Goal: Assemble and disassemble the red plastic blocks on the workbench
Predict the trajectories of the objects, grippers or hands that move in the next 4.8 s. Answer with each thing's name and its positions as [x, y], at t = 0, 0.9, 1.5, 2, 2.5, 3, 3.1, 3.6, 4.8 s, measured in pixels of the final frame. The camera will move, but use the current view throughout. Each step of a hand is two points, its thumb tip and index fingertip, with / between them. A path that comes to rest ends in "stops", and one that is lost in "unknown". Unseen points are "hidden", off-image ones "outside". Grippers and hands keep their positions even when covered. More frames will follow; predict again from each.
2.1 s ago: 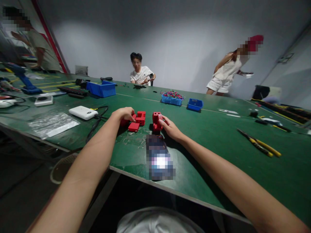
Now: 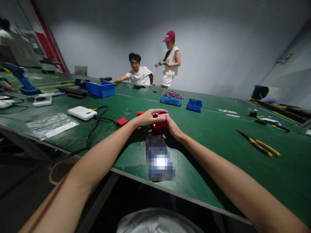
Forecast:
red U-shaped plastic bracket: [157, 124] [154, 122] [152, 120] stops
flat red plastic block: [159, 117] [161, 123] [165, 122] stops
left hand: [165, 119]/[168, 113] [157, 131]/[157, 113] [154, 129]/[152, 115] stops
right hand: [167, 114]/[158, 114] [158, 124]/[157, 125] [162, 122]/[163, 123] [165, 120]/[166, 115] [163, 121]/[165, 119] [164, 118]/[165, 118] [165, 117]/[167, 117] [166, 117]/[166, 119] [162, 124]/[164, 117]

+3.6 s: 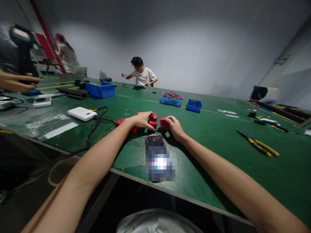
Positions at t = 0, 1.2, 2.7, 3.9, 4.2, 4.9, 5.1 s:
left hand: [155, 131]/[154, 117] [155, 131]/[154, 117] [155, 131]/[154, 118] [156, 128]/[157, 111] [158, 128]/[159, 111] [159, 128]/[160, 112] [160, 129]/[161, 113]
right hand: [165, 118]/[165, 120] [162, 125]/[163, 118] [163, 124]/[167, 121] [165, 119]/[170, 116] [165, 121]/[167, 112] [163, 120]/[165, 120] [163, 121]/[165, 121]

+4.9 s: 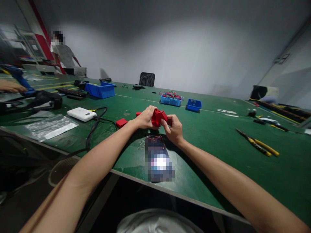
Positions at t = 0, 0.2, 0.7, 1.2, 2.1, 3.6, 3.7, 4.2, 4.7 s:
left hand: [159, 128]/[159, 112] [159, 129]/[161, 113] [159, 129]/[164, 113] [158, 131]/[166, 113] [157, 130]/[164, 112] [163, 122]/[161, 117] stops
right hand: [163, 120]/[164, 120] [163, 121]/[164, 121] [159, 125]/[161, 121] [158, 126]/[157, 115] [158, 125]/[159, 113] [157, 127]/[162, 111] stops

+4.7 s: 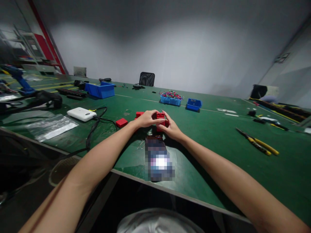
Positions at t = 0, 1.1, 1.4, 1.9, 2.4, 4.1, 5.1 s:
red U-shaped plastic bracket: [161, 120] [164, 116] [163, 116] [160, 121] [173, 115] hidden [229, 118]
flat red plastic block: [160, 117] [164, 115] [162, 113] [159, 117] [172, 113] hidden [229, 116]
red U-shaped plastic bracket: [139, 115] [139, 115] [139, 115] [139, 115] [144, 121] stops
left hand: [164, 120]/[162, 117] [162, 110]/[157, 116] [158, 103]/[156, 116] [149, 118]/[145, 116] [152, 119]/[147, 117] [153, 120]/[149, 116] [149, 120]/[146, 115]
right hand: [158, 125]/[162, 110] [161, 123]/[161, 114] [161, 123]/[162, 115] [158, 127]/[160, 121] [173, 119]/[173, 113] unknown

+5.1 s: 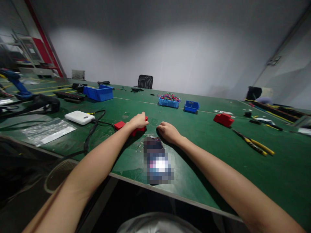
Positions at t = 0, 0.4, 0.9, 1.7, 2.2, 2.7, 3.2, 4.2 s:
red U-shaped plastic bracket: [143, 124] [150, 118] [133, 109] [146, 114] [146, 113] [154, 118] [157, 123] [156, 124]
left hand: [147, 123]/[144, 117] [150, 114]/[149, 109] [133, 100]/[134, 103] [146, 118]/[146, 114] [147, 111]/[150, 115] [155, 115]/[153, 119] [160, 124]/[158, 122] [158, 127]/[159, 127]
right hand: [159, 129]/[158, 131] [160, 129]/[158, 130] [160, 130]/[158, 130] [160, 129]/[158, 130] [160, 130]/[158, 130] [159, 129]/[157, 123] [160, 123]/[158, 128] [159, 126]/[156, 130]

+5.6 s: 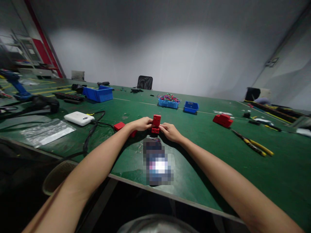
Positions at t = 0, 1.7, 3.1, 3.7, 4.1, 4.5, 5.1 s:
red U-shaped plastic bracket: [156, 124] [158, 125] [158, 119] [156, 122] [151, 129] stops
flat red plastic block: [133, 133] [133, 133] [133, 133] [131, 132] [129, 131] [129, 130] [140, 118]
left hand: [156, 127]/[158, 127] [157, 124]/[154, 125] [157, 121]/[155, 119] [138, 136]/[139, 128] [136, 133]/[134, 125] [137, 130]/[132, 124] [143, 120]/[142, 113]

